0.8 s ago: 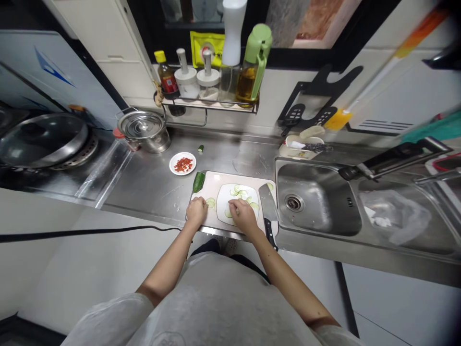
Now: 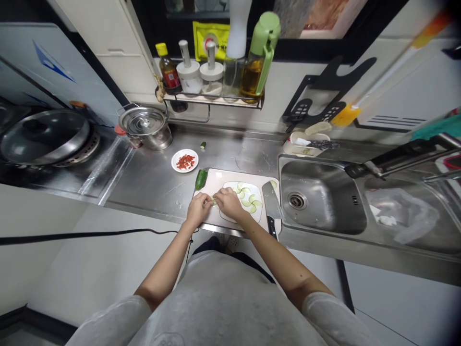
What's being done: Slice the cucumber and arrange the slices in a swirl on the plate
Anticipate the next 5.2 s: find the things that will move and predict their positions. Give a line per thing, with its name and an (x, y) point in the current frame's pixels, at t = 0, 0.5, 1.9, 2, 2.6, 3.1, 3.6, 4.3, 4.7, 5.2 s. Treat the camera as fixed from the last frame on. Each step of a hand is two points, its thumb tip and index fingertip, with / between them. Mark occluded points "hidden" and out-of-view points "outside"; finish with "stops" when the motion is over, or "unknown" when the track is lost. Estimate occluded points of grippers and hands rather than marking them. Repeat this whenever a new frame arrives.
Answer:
thin cucumber slice: (214, 201) (219, 197) (226, 197) stops
left hand: (210, 201)/(210, 202) (219, 189)/(216, 192) (221, 195)/(226, 192) (222, 195)/(226, 194) (225, 197)/(225, 195) (224, 197)/(225, 195) (223, 196)/(225, 194) (223, 204)/(224, 192) (222, 195)/(220, 187) (222, 196)/(221, 188)
right hand: (217, 199)/(213, 199) (226, 196)/(223, 198) (229, 200)/(229, 203) (228, 203)/(228, 204) (227, 206)/(227, 209) (229, 197)/(229, 201) (230, 195)/(229, 200) (230, 199)/(229, 199) stops

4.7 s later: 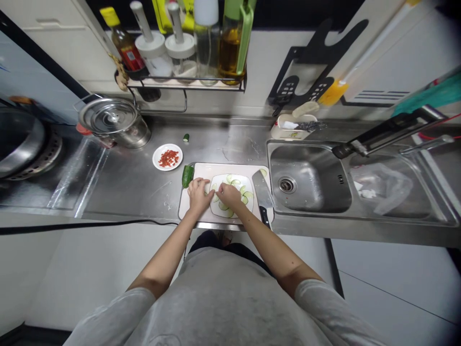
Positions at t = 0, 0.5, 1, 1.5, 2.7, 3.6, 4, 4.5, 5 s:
thin cucumber slice: hidden hidden hidden hidden (203, 197) (209, 195) (216, 193) (215, 191) (213, 190)
left hand: (212, 190)/(209, 182) (212, 191)/(210, 182) (213, 191)/(213, 188) (214, 190)/(214, 187) (199, 198)/(196, 193) (211, 197)/(207, 189) (215, 191)/(213, 184) (217, 193)/(212, 179) (214, 194)/(212, 178)
right hand: (218, 191)/(220, 193) (219, 194)/(220, 194) (216, 201)/(218, 201) (216, 200)/(220, 201) (237, 198)/(237, 198) (214, 194)/(212, 195) (220, 193)/(218, 194) stops

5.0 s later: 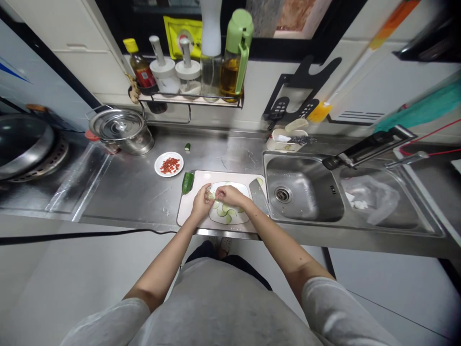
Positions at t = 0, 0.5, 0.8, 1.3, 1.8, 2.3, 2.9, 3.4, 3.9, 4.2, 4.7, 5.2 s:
thin cucumber slice: (212, 196) (214, 194) (215, 196) (215, 196) (216, 198) (221, 200) stops
left hand: (212, 200)/(211, 184) (211, 200)/(213, 188) (211, 201)/(215, 192) (211, 199)/(216, 192) (213, 200)/(213, 197) (211, 198)/(211, 195) (214, 197)/(212, 192) (225, 211)/(223, 210) stops
right hand: (218, 197)/(217, 197) (218, 195)/(219, 195) (219, 195)/(220, 196) (219, 194)/(219, 195) (218, 194)/(219, 195) (226, 188)/(225, 188) (233, 210)/(232, 211) (230, 208)/(229, 210) (227, 211)/(225, 210) (228, 210)/(226, 210) (231, 212)/(230, 213) (231, 213)/(229, 213)

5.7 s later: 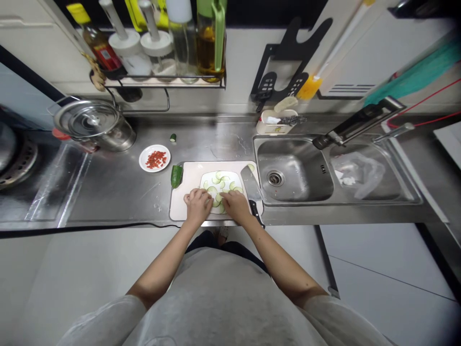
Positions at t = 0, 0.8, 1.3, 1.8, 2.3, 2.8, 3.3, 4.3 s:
left hand: (212, 199)/(211, 199) (210, 199)/(209, 199) (213, 202)/(214, 197) (218, 213)/(220, 211) (219, 212)/(221, 207) (220, 211)/(222, 205) (157, 165)/(156, 161) unknown
right hand: (223, 198)/(220, 194) (214, 190)/(210, 187) (228, 199)/(224, 196) (225, 205)/(221, 204) (231, 198)/(226, 195) (232, 198)/(228, 195) (245, 191)/(242, 187) (243, 188)/(240, 186)

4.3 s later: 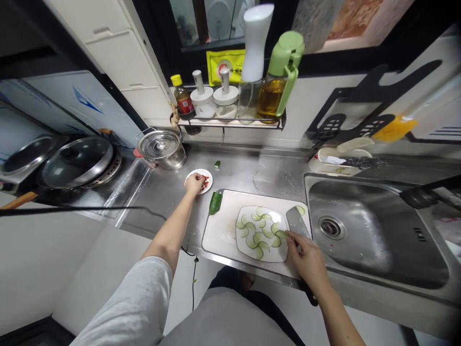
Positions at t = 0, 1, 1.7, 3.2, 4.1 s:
small red chili piece: hidden (261, 238) (259, 226) (259, 217) hidden
right hand: (288, 238)/(283, 232) (265, 240)/(263, 243) (267, 231)/(265, 235) (266, 215)/(266, 217) (279, 214)/(278, 217)

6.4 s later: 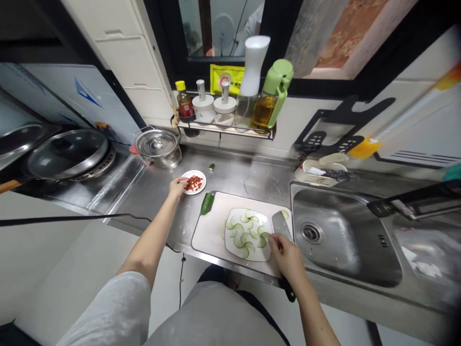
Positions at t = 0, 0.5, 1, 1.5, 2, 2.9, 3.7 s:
small red chili piece: (186, 181) (243, 237) (254, 252) (259, 245) (262, 237) stops
left hand: (191, 180)/(190, 178) (242, 237)/(242, 234) (253, 255)/(256, 253) (258, 249)/(264, 247) (259, 238)/(261, 233) (258, 231)/(258, 231) (259, 233)/(257, 232)
right hand: (270, 237)/(268, 238) (264, 249)/(260, 247) (258, 259)/(255, 259) (264, 251)/(261, 253) (268, 240)/(264, 241) (264, 236)/(262, 238) (265, 241)/(265, 244)

